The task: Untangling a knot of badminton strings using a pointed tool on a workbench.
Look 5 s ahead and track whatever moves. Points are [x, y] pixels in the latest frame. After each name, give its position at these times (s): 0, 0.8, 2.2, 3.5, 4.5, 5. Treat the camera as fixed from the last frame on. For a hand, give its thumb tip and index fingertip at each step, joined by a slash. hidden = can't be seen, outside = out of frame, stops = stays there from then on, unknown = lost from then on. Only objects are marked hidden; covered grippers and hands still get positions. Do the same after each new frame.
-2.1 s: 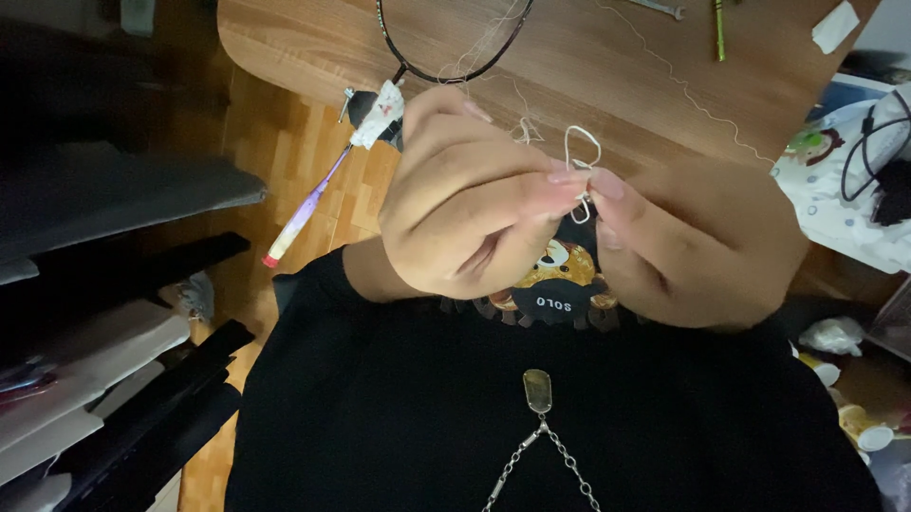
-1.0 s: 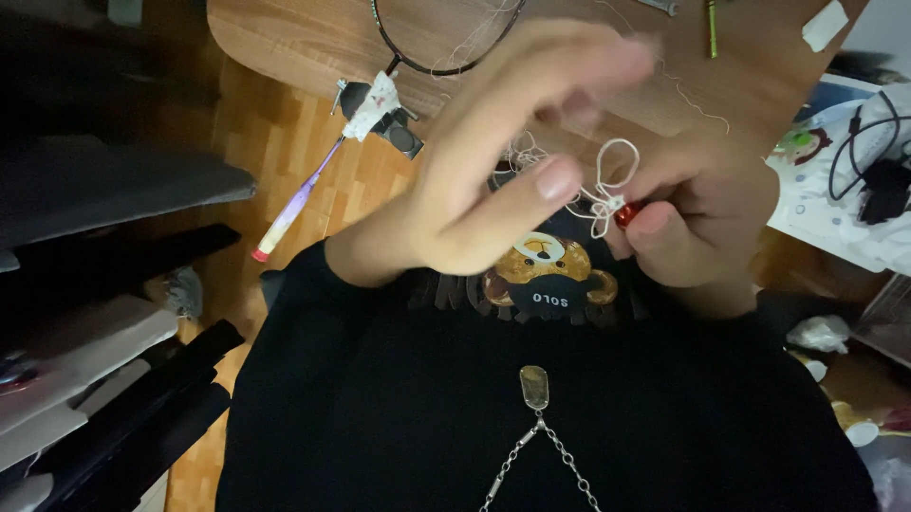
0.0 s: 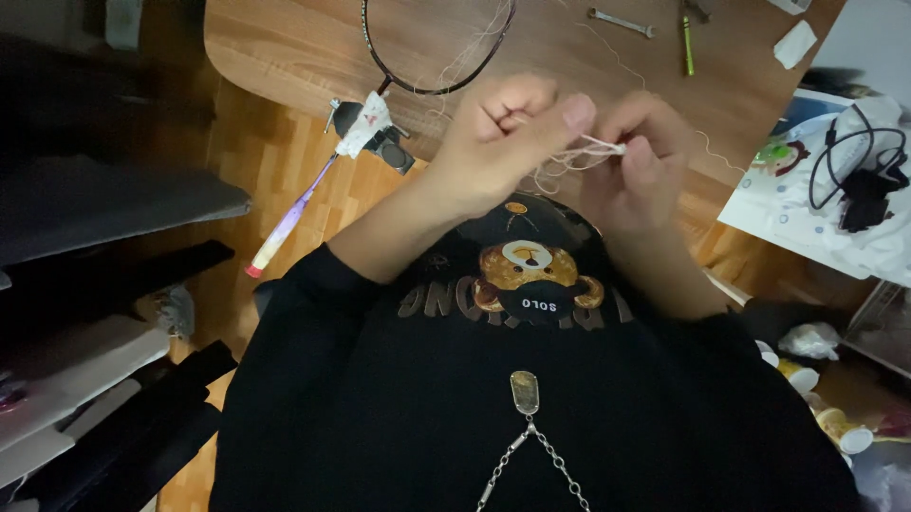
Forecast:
tangled white badminton string: [591, 151] [583, 140] [632, 100] [626, 104] [587, 84] [549, 114]
left hand: [580, 126]/[529, 153] [573, 127]/[504, 123] [556, 29]/[495, 53] outside [546, 94]/[513, 140] [408, 114]/[400, 145]
right hand: [644, 149]/[606, 150] [638, 143]/[617, 162] [677, 138]/[648, 143] [656, 109]/[643, 151] [599, 97]/[587, 139] [786, 85]/[735, 156]

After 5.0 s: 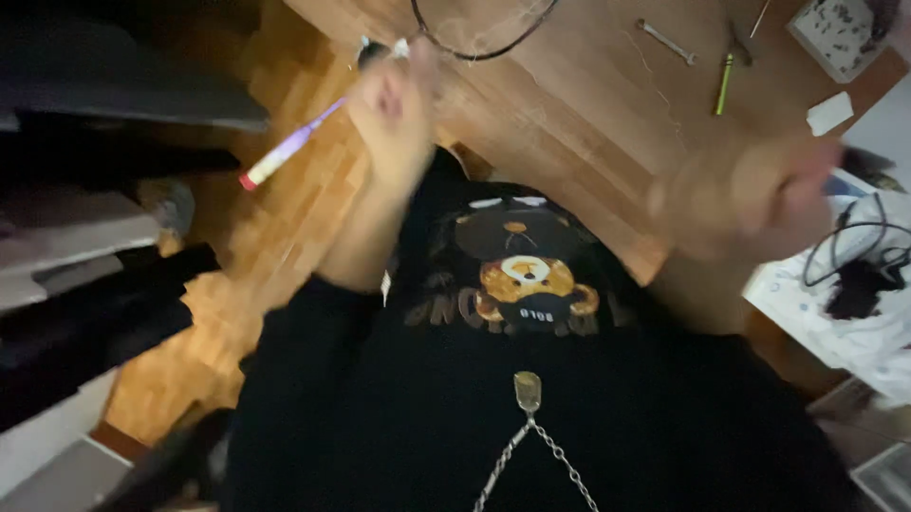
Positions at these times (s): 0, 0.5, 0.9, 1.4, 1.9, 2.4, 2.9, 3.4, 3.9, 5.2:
tangled white badminton string: [562, 128] [510, 154] [535, 116] [542, 107] [512, 124] [515, 91] [535, 107] [521, 132] [522, 169] [561, 224]
red-handled awl: hidden [557, 164] [576, 159] [564, 162] [561, 125] [564, 139] [569, 151] [575, 167] [662, 214] [641, 273]
left hand: [424, 96]/[410, 124] [472, 102]/[460, 148] [480, 93]/[450, 133] [507, 98]/[490, 87] [491, 131]/[500, 126] [476, 114]/[480, 105] [499, 108]/[497, 89] [502, 149]/[502, 123] [508, 175]/[505, 157] [554, 250]/[541, 230]
right hand: [790, 153]/[727, 210] [493, 188]/[523, 117] [569, 122]/[557, 135] [573, 116]/[563, 131] [529, 127]/[526, 130] [550, 93]/[538, 101] [604, 112]/[584, 106] [611, 117]/[586, 111] [649, 231]/[638, 147] [572, 206]/[581, 202]

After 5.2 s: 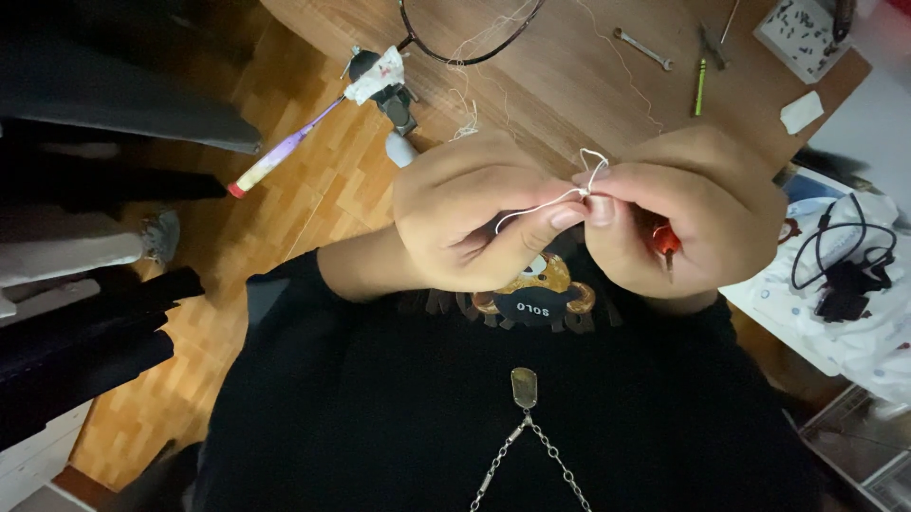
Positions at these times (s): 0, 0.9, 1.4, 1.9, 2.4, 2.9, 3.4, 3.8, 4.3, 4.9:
tangled white badminton string: [584, 189] [579, 185] [570, 178] [576, 176] [578, 193] [557, 181] [579, 161] [592, 161] [588, 168] [582, 182]
red-handled awl: [665, 239] [656, 231] [664, 249] [666, 244] [654, 230] [619, 238] [649, 203] [669, 202] [663, 206] [653, 218]
left hand: [577, 215]/[567, 190] [570, 192]/[556, 180] [559, 187]/[544, 173] [566, 196]/[555, 180] [560, 196]/[559, 173] [547, 179]/[542, 164] [574, 186]/[553, 166] [566, 169]/[558, 151] [574, 169]/[562, 151] [570, 171]/[553, 159]
right hand: [592, 174]/[602, 167] [587, 175]/[597, 169] [582, 195]/[618, 167] [570, 185]/[592, 167] [574, 190]/[595, 169] [563, 184]/[571, 164] [566, 175]/[572, 150] [597, 160]/[608, 151] [593, 168]/[609, 159] [587, 181]/[607, 166]

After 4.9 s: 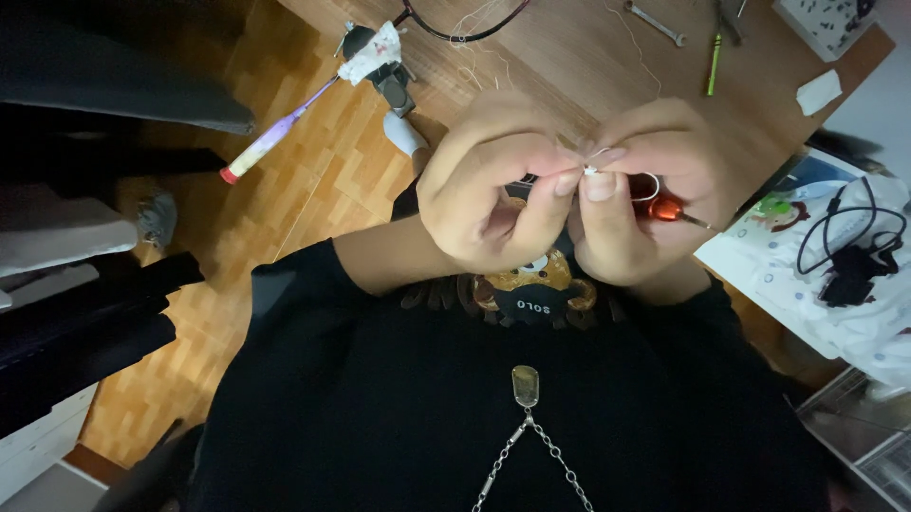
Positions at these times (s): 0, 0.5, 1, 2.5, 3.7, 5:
tangled white badminton string: [591, 169] [615, 163] [602, 169] [599, 177] [593, 176] [591, 162]
red-handled awl: [665, 208] [685, 202] [672, 212] [669, 223] [659, 221] [647, 221]
left hand: [578, 158]/[560, 145] [592, 165]/[571, 146] [592, 157]/[582, 153] [591, 170]/[576, 165] [584, 176]/[564, 170] [586, 168]/[567, 154]
right hand: [596, 168]/[617, 152] [616, 167]/[632, 151] [607, 161]/[627, 148] [602, 167]/[629, 155] [591, 169]/[613, 153] [598, 148]/[620, 140]

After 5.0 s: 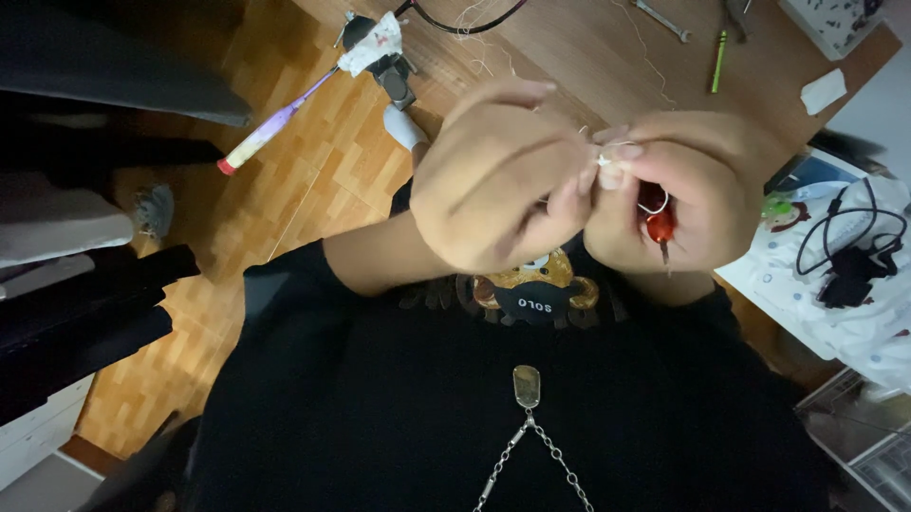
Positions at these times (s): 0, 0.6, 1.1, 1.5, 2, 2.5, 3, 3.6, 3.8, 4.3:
tangled white badminton string: [604, 161] [584, 119] [589, 113] [591, 124] [594, 123] [594, 123] [605, 124] [591, 145] [591, 149] [595, 155]
red-handled awl: [659, 223] [670, 154] [653, 171] [644, 173] hidden hidden hidden hidden hidden hidden
left hand: [600, 167]/[581, 153] [566, 120]/[562, 99] [577, 120]/[563, 100] [590, 132]/[571, 113] [594, 136]/[568, 127] [590, 134]/[575, 118] [590, 138]/[588, 107] [572, 156]/[577, 124] [571, 160]/[580, 130] [574, 161]/[582, 141]
right hand: [611, 145]/[635, 139] [678, 166]/[670, 87] [611, 143]/[639, 99] [603, 129]/[611, 115] [604, 137]/[621, 124] [602, 141]/[627, 116] [600, 150]/[643, 117] [593, 169]/[637, 131] [594, 169]/[636, 131] [598, 182]/[641, 143]

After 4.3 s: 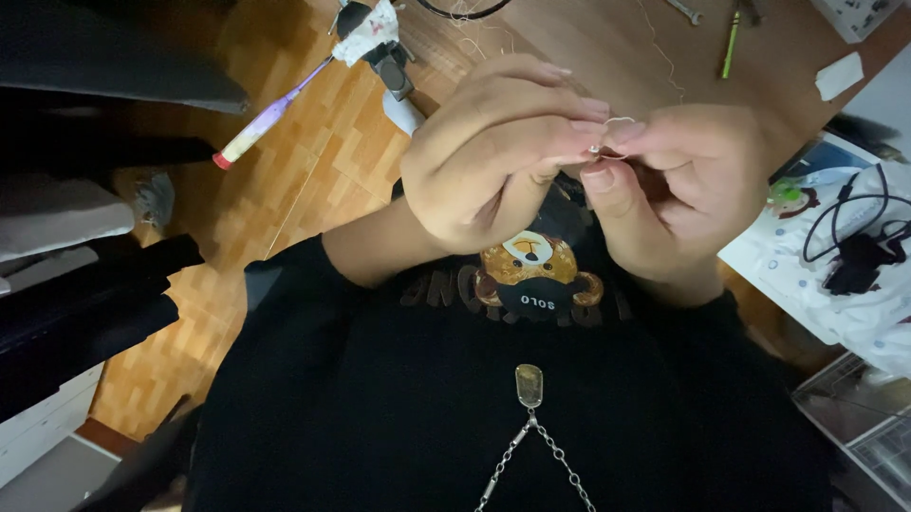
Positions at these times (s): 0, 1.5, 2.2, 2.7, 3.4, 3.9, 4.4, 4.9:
tangled white badminton string: [598, 145] [603, 156] [611, 128] [595, 150] [596, 134] [615, 138] [613, 143] [609, 151]
red-handled awl: hidden hidden hidden hidden [646, 171] [666, 161] [687, 150] [695, 150]
left hand: [575, 151]/[583, 131] [596, 169]/[588, 149] [599, 168]/[595, 130] [597, 157]/[584, 139] [569, 140]/[583, 130] [591, 139]/[601, 132] [594, 149]/[594, 134] [588, 152]/[592, 148]
right hand: [601, 172]/[646, 131] [601, 173]/[634, 141] [595, 166]/[635, 139] [603, 172]/[620, 151] [606, 157]/[643, 136] [633, 141]/[645, 135] [640, 130]/[652, 127] [643, 129]/[656, 119]

